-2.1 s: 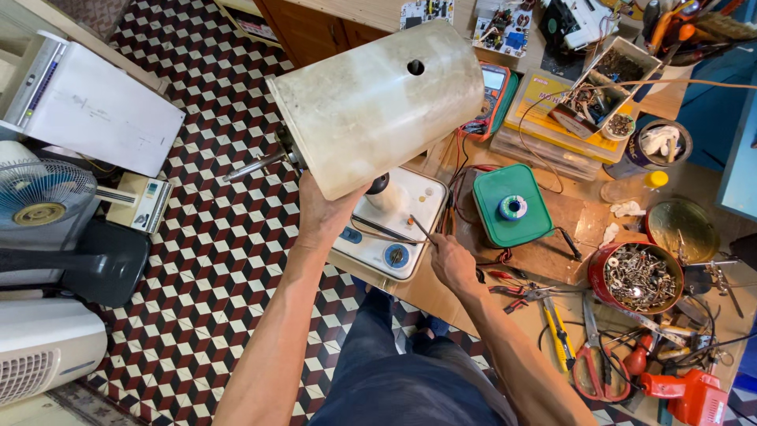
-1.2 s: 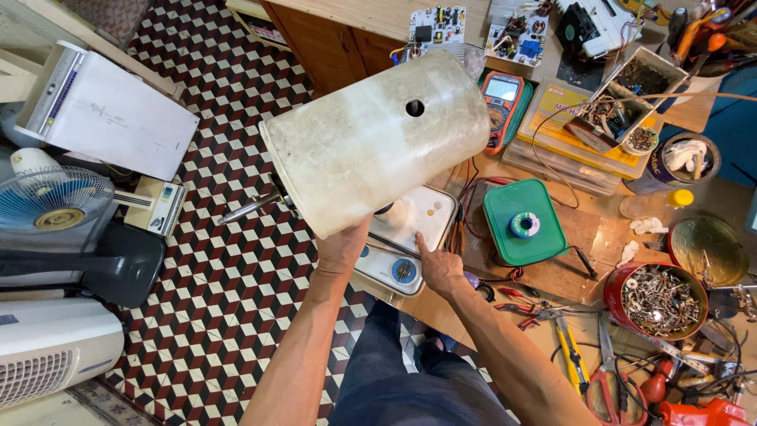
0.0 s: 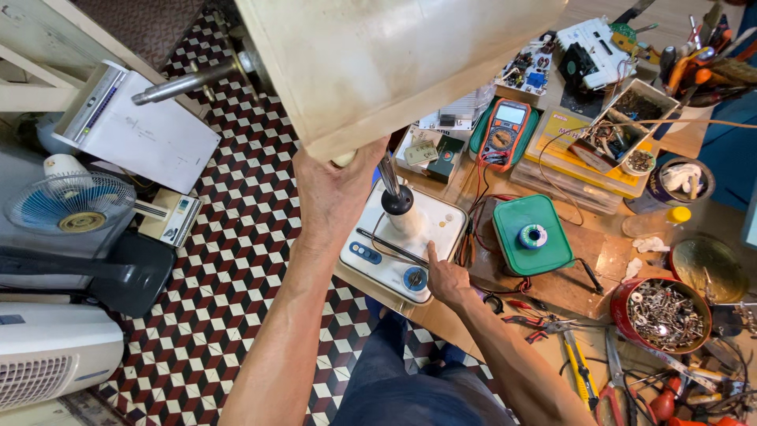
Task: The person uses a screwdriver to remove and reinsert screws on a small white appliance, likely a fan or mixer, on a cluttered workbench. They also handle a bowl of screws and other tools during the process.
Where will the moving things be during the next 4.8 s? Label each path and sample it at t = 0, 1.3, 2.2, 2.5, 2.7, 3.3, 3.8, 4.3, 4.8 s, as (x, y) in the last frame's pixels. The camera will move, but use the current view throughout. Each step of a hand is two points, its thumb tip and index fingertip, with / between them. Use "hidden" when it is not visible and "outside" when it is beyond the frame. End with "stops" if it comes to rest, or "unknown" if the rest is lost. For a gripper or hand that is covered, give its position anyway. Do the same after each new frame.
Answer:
cream-white table fan without blades: (384, 83) (387, 4) (404, 54) (406, 92) (423, 107) (428, 131) (416, 143) (399, 129) (354, 134)
purple-handled screwdriver: (475, 292) (430, 292) (423, 164) (420, 188) (427, 200) (425, 217) (453, 332) (466, 357) (521, 359)
left hand: (386, 132)/(378, 121) (357, 148)/(360, 104) (393, 126)/(400, 100) (397, 149)/(402, 124) (409, 173)/(412, 149) (410, 200)/(409, 176) (408, 201)/(410, 171) (384, 209)/(383, 197) (400, 193)/(393, 177)
right hand: (438, 275)/(434, 243) (416, 298)/(416, 282) (395, 165)/(385, 114) (398, 186)/(392, 133) (410, 192)/(398, 175) (410, 210)/(398, 195) (433, 334)/(442, 308) (456, 362)/(457, 342) (518, 369)/(517, 351)

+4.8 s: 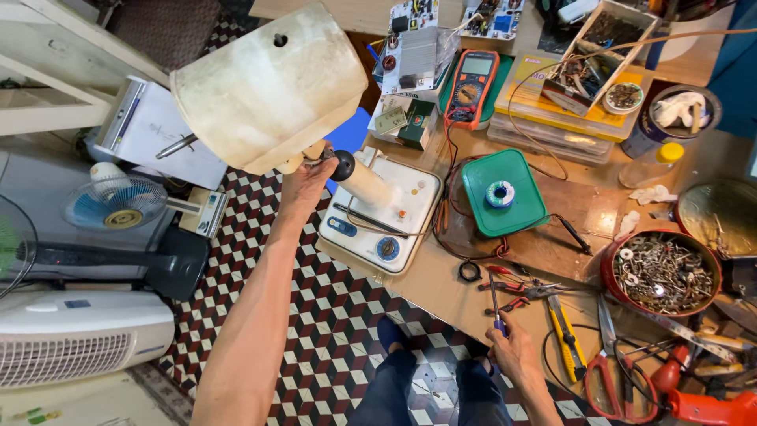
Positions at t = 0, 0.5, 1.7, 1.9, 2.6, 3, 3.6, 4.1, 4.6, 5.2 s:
cream-white table fan without blades: (278, 106) (259, 115) (304, 130) (300, 132) (275, 147) (272, 212) (291, 149) (326, 129) stops
purple-handled screwdriver: (498, 322) (503, 323) (457, 284) (445, 262) (422, 272) (386, 287) (438, 243) (398, 223) (385, 214) (381, 217)
left hand: (336, 161)/(328, 145) (337, 156)/(328, 151) (366, 166)/(346, 156) (356, 162)/(348, 150) (356, 164)/(356, 162) (367, 166)/(363, 163) (350, 177)/(344, 175) (343, 199)/(346, 190) stops
right hand: (492, 332)/(497, 314) (500, 333)/(500, 313) (443, 279)/(446, 290) (434, 259)/(435, 266) (405, 270)/(407, 274) (369, 288)/(374, 278) (432, 262)/(435, 245) (403, 226)/(397, 221) (388, 216)/(387, 210) (383, 217)/(380, 212)

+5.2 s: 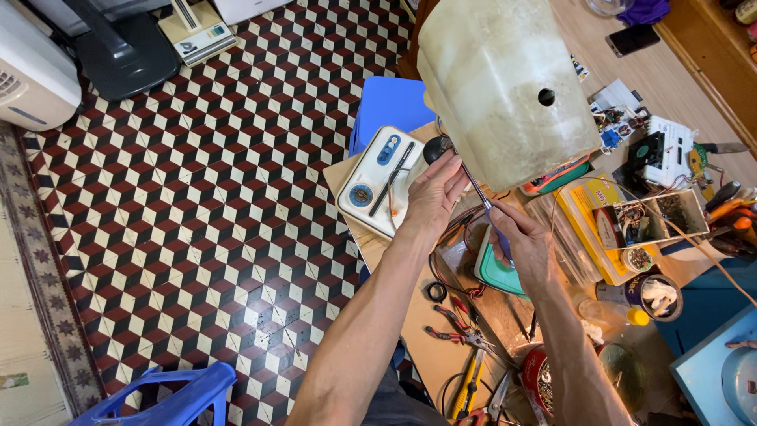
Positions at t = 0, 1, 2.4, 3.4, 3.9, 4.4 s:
cream-white table fan without blades: (503, 104) (512, 108) (515, 114) (509, 117) (511, 117) (425, 101)
purple-handled screwdriver: (490, 209) (509, 208) (503, 223) (458, 182) (535, 249) (496, 387)
left hand: (456, 161)/(456, 152) (457, 159)/(455, 155) (451, 159)/(453, 164) (447, 160)/(449, 167) (450, 164)/(453, 170) (448, 160)/(467, 153)
right hand: (498, 213)/(487, 204) (494, 208)/(516, 191) (473, 184)/(477, 197) (470, 195)/(468, 175) (479, 192)/(487, 180) (497, 367)/(489, 374)

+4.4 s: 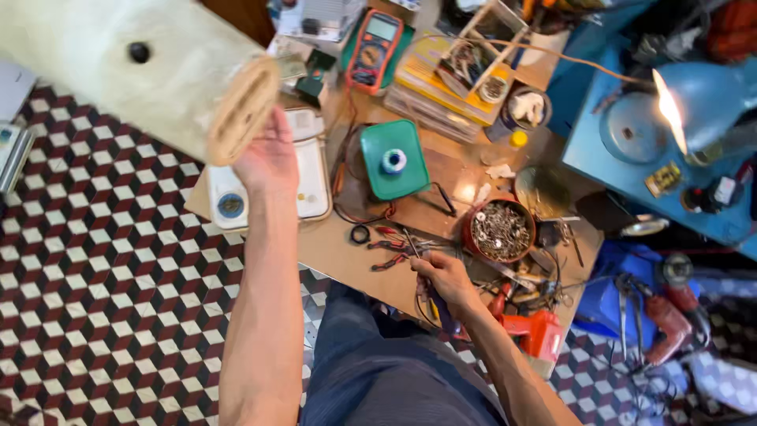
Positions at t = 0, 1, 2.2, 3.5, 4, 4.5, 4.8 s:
cream-white table fan without blades: (166, 77) (237, 154) stops
purple-handled screwdriver: (425, 275) (485, 309) (520, 249) (532, 270) (531, 278) (535, 277) (543, 272)
left hand: (225, 122)/(240, 102) (464, 248)/(465, 240) (501, 239)/(503, 232) (515, 247)/(516, 236) (524, 248)/(537, 232) (522, 256)/(530, 244) (521, 238)/(526, 227)
right hand: (415, 260)/(414, 269) (492, 286)/(479, 286) (512, 243)/(512, 246) (534, 255)/(527, 253) (544, 261)/(537, 261) stops

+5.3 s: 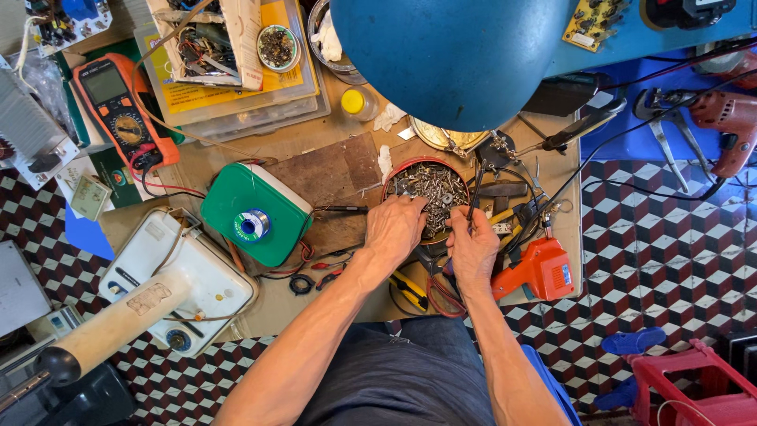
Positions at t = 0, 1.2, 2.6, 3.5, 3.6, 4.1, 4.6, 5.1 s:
purple-handled screwdriver: (471, 218) (468, 217) (438, 235) (431, 326) (428, 331) (411, 334) (373, 347) (295, 398)
small metal screw: hidden hidden (407, 229) (382, 256) (376, 259) (360, 254) (331, 282) (201, 351)
left hand: (422, 217)/(422, 203) (433, 189)/(426, 178) (396, 230)/(404, 239) (367, 273)/(378, 253) (361, 274)/(377, 255) (347, 259)/(373, 256) (314, 279)/(332, 271) (182, 388)/(206, 358)
right hand: (455, 212)/(452, 212) (450, 213)/(450, 211) (413, 236)/(414, 224) (417, 325)/(415, 291) (418, 343)/(416, 303) (413, 357)/(409, 315) (382, 373)/(371, 334) (290, 415)/(292, 369)

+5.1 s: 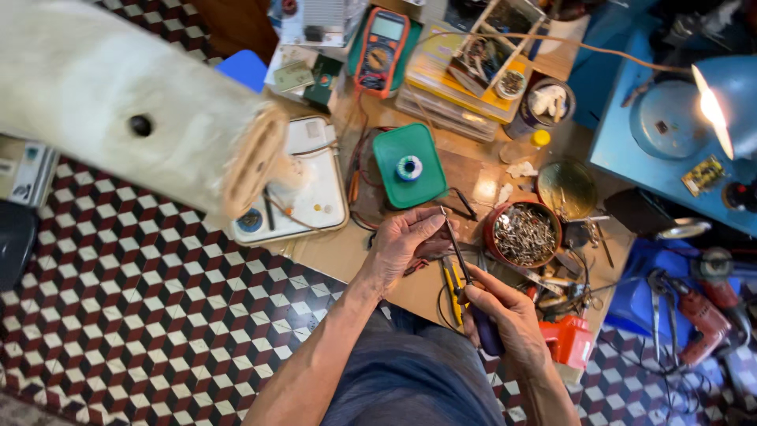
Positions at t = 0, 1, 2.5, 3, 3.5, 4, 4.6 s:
cream-white table fan without blades: (154, 130) (120, 85) (150, 78) (84, 114) (75, 127) (81, 128) (81, 128)
purple-handled screwdriver: (471, 288) (283, 206) (301, 181) (300, 150) (295, 147) (290, 132) (287, 121)
left hand: (435, 219)/(446, 215) (205, 172)/(218, 162) (234, 148)/(243, 146) (224, 136)/(226, 137) (219, 137)/(218, 137) (215, 134)/(217, 134) (238, 124)/(246, 121)
right hand: (476, 292)/(468, 270) (291, 228)/(291, 199) (308, 195)/(308, 182) (309, 160)/(308, 147) (305, 156)/(302, 144) (299, 140)/(294, 128) (303, 136)/(301, 110)

